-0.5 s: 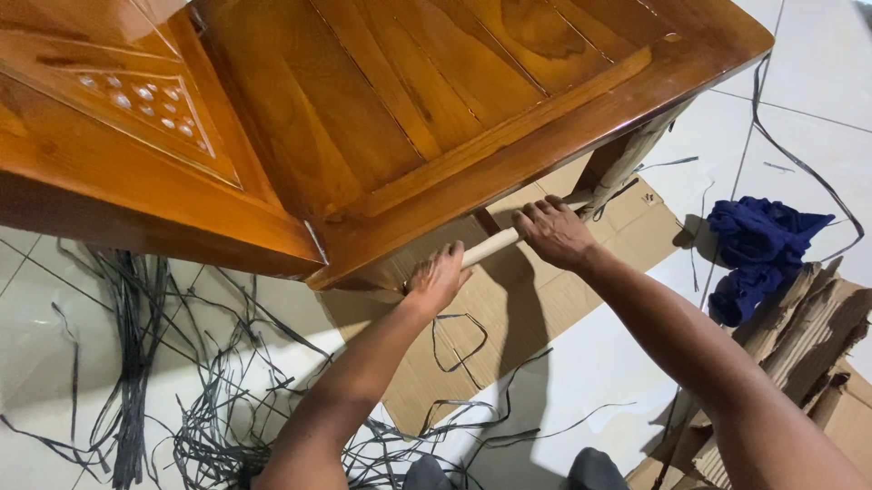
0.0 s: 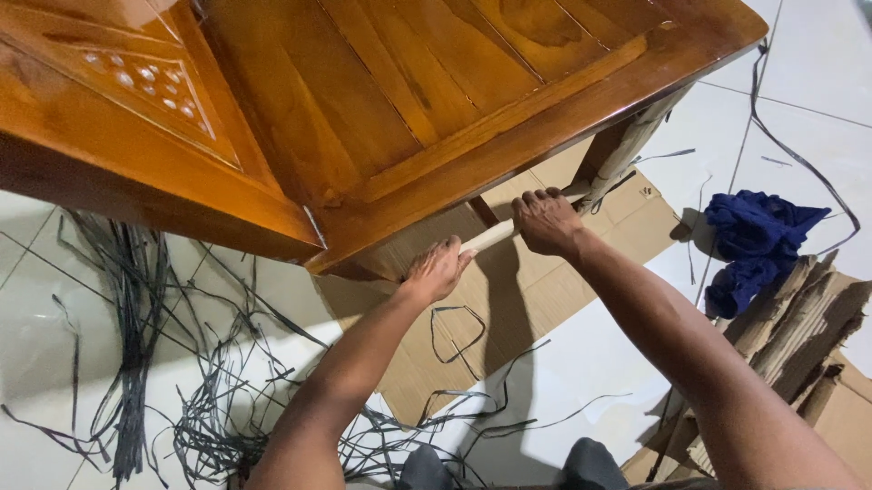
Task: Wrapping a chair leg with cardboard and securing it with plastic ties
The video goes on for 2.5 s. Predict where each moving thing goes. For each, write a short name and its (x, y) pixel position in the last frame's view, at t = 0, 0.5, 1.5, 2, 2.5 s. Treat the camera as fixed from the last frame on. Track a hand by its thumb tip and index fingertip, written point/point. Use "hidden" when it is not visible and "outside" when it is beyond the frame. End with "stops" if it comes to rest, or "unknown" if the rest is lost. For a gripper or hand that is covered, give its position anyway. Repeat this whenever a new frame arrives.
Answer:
black plastic tie: (463, 308) (463, 308) (463, 308) (532, 291) (548, 283)
left hand: (468, 254)/(452, 251) (460, 264)/(447, 253) (459, 263)/(455, 244) (499, 259)/(497, 228) (529, 273)/(523, 280)
right hand: (524, 227)/(524, 211) (516, 235)/(520, 216) (516, 344)/(495, 337) (556, 301)/(557, 300) (566, 279)/(568, 280)

